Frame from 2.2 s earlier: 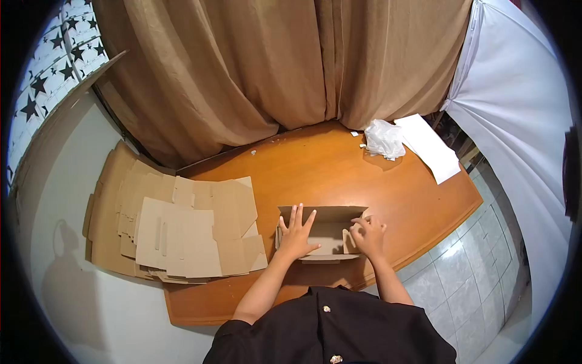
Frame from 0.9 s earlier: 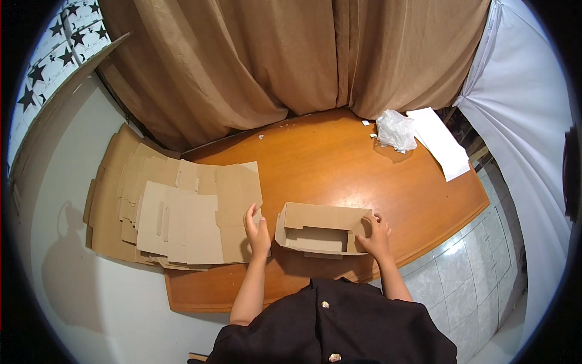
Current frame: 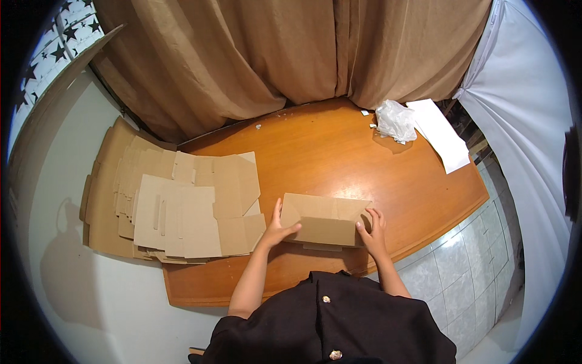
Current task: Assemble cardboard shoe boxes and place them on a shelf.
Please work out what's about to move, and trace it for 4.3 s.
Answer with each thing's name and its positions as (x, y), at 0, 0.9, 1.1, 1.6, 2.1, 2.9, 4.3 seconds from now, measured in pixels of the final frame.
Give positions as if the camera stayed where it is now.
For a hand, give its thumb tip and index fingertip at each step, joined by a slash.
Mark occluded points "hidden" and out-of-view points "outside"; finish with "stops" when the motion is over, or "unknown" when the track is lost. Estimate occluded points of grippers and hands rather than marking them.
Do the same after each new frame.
brown cardboard shoe box: (325, 221) (309, 207) (308, 189) (376, 234) (365, 211) (373, 188) (362, 183)
white tissue paper sheet: (441, 135) (441, 135) (441, 135) (441, 135) (441, 135) (441, 135) (458, 193)
left hand: (299, 226)/(277, 200) (275, 219)/(260, 213) (320, 219)/(287, 195) (339, 258)/(342, 243) (344, 244)/(338, 243) (378, 224)/(374, 222) (455, 217)/(464, 210)
right hand: (357, 227)/(368, 210) (355, 224)/(353, 211) (357, 216)/(352, 209) (418, 241)/(423, 232) (390, 248)/(392, 243) (418, 213)/(418, 208) (475, 223)/(479, 214)

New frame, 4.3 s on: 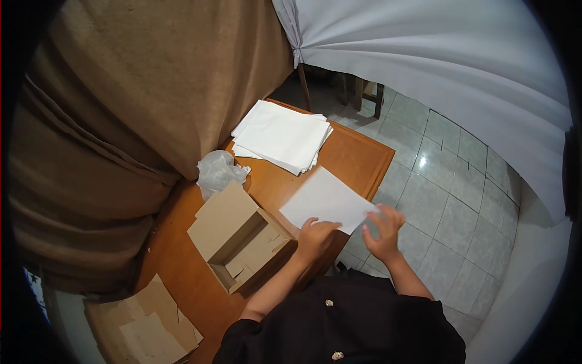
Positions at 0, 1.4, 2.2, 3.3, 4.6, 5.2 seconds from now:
brown cardboard shoe box: (244, 244) (244, 244) (244, 244) (244, 244) (253, 236) (249, 246)
white tissue paper sheet: (326, 202) (247, 228) (224, 262) (247, 253) (241, 258) (242, 261)
left hand: (335, 236)/(339, 224) (237, 238)/(233, 225) (227, 284)/(227, 278) (265, 263)/(264, 245) (238, 268)/(236, 265) (234, 266)/(222, 259)
right hand: (364, 230)/(362, 220) (285, 236)/(284, 231) (241, 286)/(232, 271) (290, 260)/(290, 241) (273, 245)/(271, 230) (266, 249)/(265, 221)

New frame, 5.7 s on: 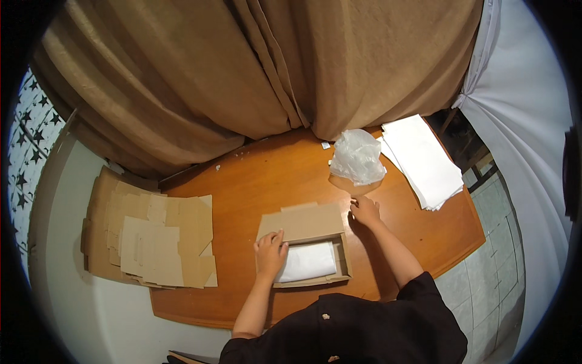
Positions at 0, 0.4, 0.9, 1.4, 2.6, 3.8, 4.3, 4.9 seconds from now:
brown cardboard shoe box: (305, 248) (314, 241) (307, 236) (306, 241) (303, 256) (310, 269) (314, 260) (313, 258)
small silica gel sachet: hidden hidden hidden (364, 177) (318, 265) hidden hidden hidden
left hand: (286, 246)/(282, 233) (298, 243)/(296, 233) (297, 244)/(295, 234) (299, 243)/(298, 234) (266, 263)/(253, 252) (293, 273)/(266, 251) (300, 274)/(287, 263) (300, 275)/(292, 262)
right hand: (353, 207)/(356, 195) (361, 163)/(366, 157) (384, 172)/(385, 168) (363, 180)/(365, 170) (337, 238)/(349, 213) (339, 270)/(374, 236) (344, 270)/(357, 251) (350, 269)/(359, 253)

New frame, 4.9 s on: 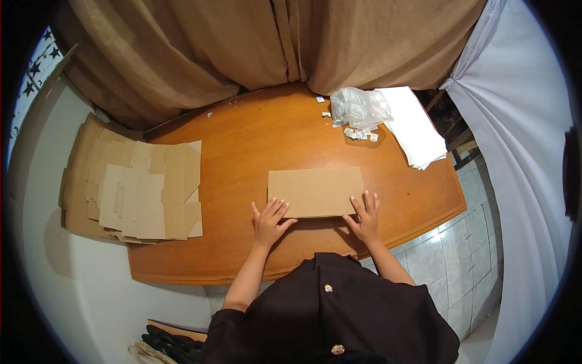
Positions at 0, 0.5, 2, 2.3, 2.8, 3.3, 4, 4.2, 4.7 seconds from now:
brown cardboard shoe box: (316, 193) (304, 194) (254, 320) outside hidden hidden hidden hidden hidden
left hand: (295, 221)/(287, 206) (272, 211)/(268, 200) (277, 342)/(238, 330) outside unknown
right hand: (345, 217)/(355, 199) (347, 205)/(353, 194) (311, 336)/(302, 297) outside unknown

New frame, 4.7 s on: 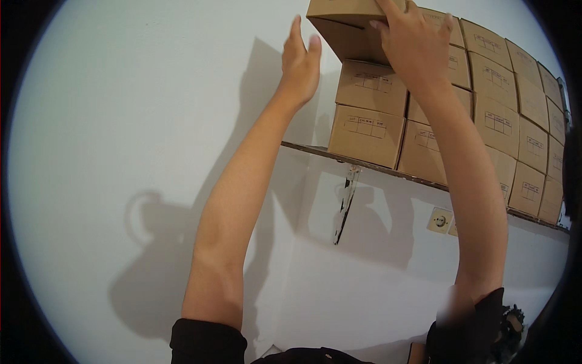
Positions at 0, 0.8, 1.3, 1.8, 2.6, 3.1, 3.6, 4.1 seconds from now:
brown cardboard shoe box: (356, 24) (370, 46) (371, 48) (384, 42) hidden hidden hidden hidden
left hand: (325, 42)/(291, 20) (348, 124)/(345, 130) (349, 122)/(343, 103) (330, 289)/(338, 271) unknown
right hand: (380, 24)/outside (374, 50)/(381, 38) (368, 73)/(372, 50) (456, 335)/(471, 315) unknown

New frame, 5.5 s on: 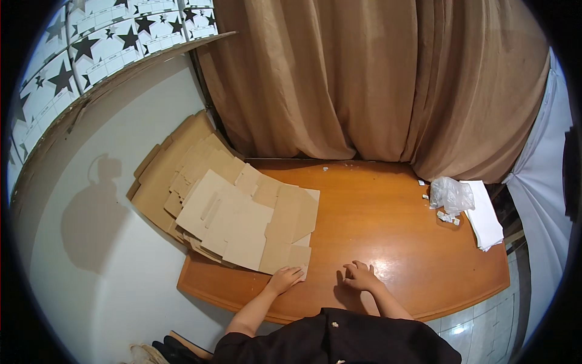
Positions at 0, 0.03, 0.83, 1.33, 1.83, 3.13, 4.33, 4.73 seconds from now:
brown cardboard shoe box: (243, 227) (243, 226) (361, 251) (380, 253) (391, 267) (430, 278) (464, 263) (462, 263)
left hand: (304, 282)/(303, 273) (303, 281)/(302, 274) (282, 251)/(288, 249) (298, 266)/(306, 255) (326, 249)/(339, 244) (386, 254)/(391, 253) (409, 281)/(413, 263) (408, 280)/(418, 266)
right hand: (344, 283)/(345, 267) (346, 283)/(347, 267) (427, 244)/(425, 241) (439, 254)/(424, 247) (441, 262)/(438, 251) (452, 276)/(450, 273) (475, 275)/(476, 265) (464, 280)/(474, 266)

